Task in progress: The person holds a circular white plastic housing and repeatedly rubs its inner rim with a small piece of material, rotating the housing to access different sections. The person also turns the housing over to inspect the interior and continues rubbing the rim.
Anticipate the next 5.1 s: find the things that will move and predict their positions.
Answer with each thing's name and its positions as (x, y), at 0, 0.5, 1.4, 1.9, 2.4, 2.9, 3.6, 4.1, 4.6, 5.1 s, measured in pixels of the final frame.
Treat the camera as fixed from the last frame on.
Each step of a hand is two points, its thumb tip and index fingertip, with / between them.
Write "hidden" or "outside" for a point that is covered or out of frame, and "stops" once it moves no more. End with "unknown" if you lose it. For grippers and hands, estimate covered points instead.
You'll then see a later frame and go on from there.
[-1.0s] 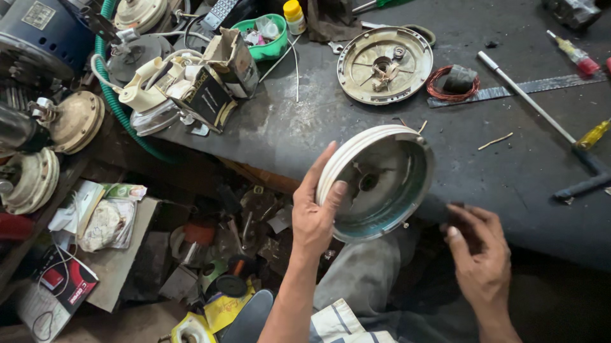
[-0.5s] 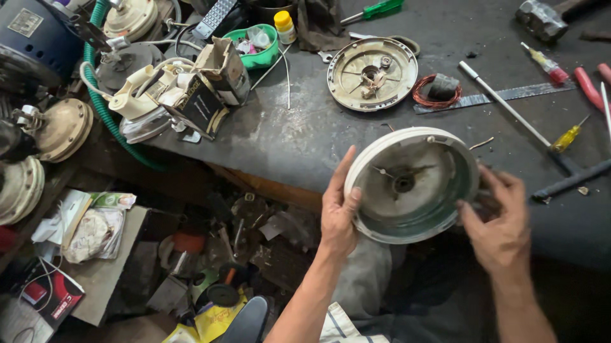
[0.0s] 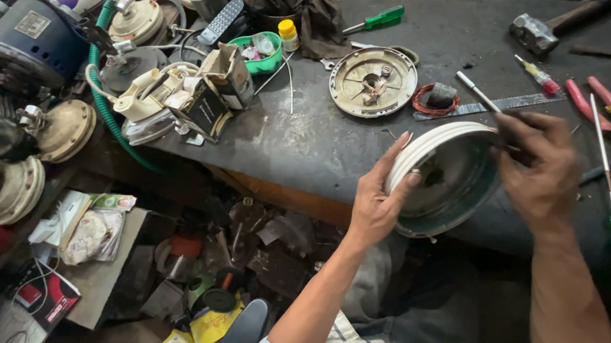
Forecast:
round white fan motor housing: (443, 179) (484, 169) (512, 169) (512, 166) (516, 169) (519, 170) (530, 179) (511, 171) stops
small dark piece of sandpaper: (508, 141) (497, 193) hidden hidden hidden hidden hidden (494, 212) (507, 192) hidden
left hand: (420, 175)/(406, 134) (488, 162)/(481, 114) (511, 189)/(515, 131) (505, 189)/(512, 135) (507, 192)/(514, 137) (510, 195)/(518, 138) (518, 203)/(534, 146) (499, 196)/(508, 139) stops
right hand: (501, 150)/(503, 118) (500, 204)/(499, 189) (462, 241)/(465, 225) (458, 245)/(463, 222) (474, 243)/(478, 223) (460, 242)/(467, 217) (467, 235)/(475, 222) (492, 219)/(496, 207) (478, 214)/(486, 197) (486, 222)/(479, 209)

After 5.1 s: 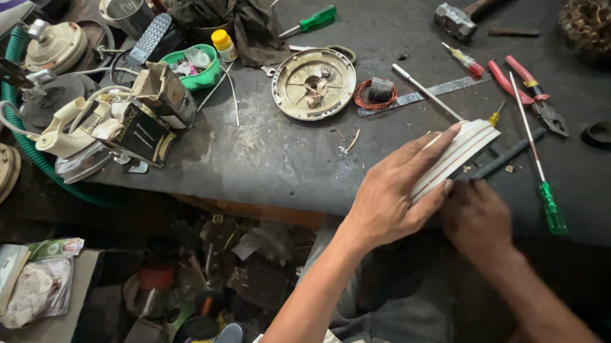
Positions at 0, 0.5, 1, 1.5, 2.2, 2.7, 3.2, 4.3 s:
round white fan motor housing: (453, 162) (452, 162) (448, 159) (450, 164) (444, 160) (383, 170) (387, 157) (404, 141)
small dark piece of sandpaper: hidden hidden hidden hidden (445, 196) (461, 176) (449, 168) (449, 168)
left hand: (448, 185)/(449, 132) (446, 184)/(447, 131) (444, 185)/(444, 131) (446, 186)/(448, 133) (432, 178)/(426, 125) (356, 182)/(329, 133) (378, 164)/(344, 122) (402, 163)/(376, 115)
right hand: (444, 209)/(436, 198) (436, 211)/(428, 197) (437, 211)/(432, 199) (433, 216)/(429, 204) (446, 217)/(438, 202) (462, 183)/(458, 167) (499, 141)/(502, 110) (488, 94)/(476, 85)

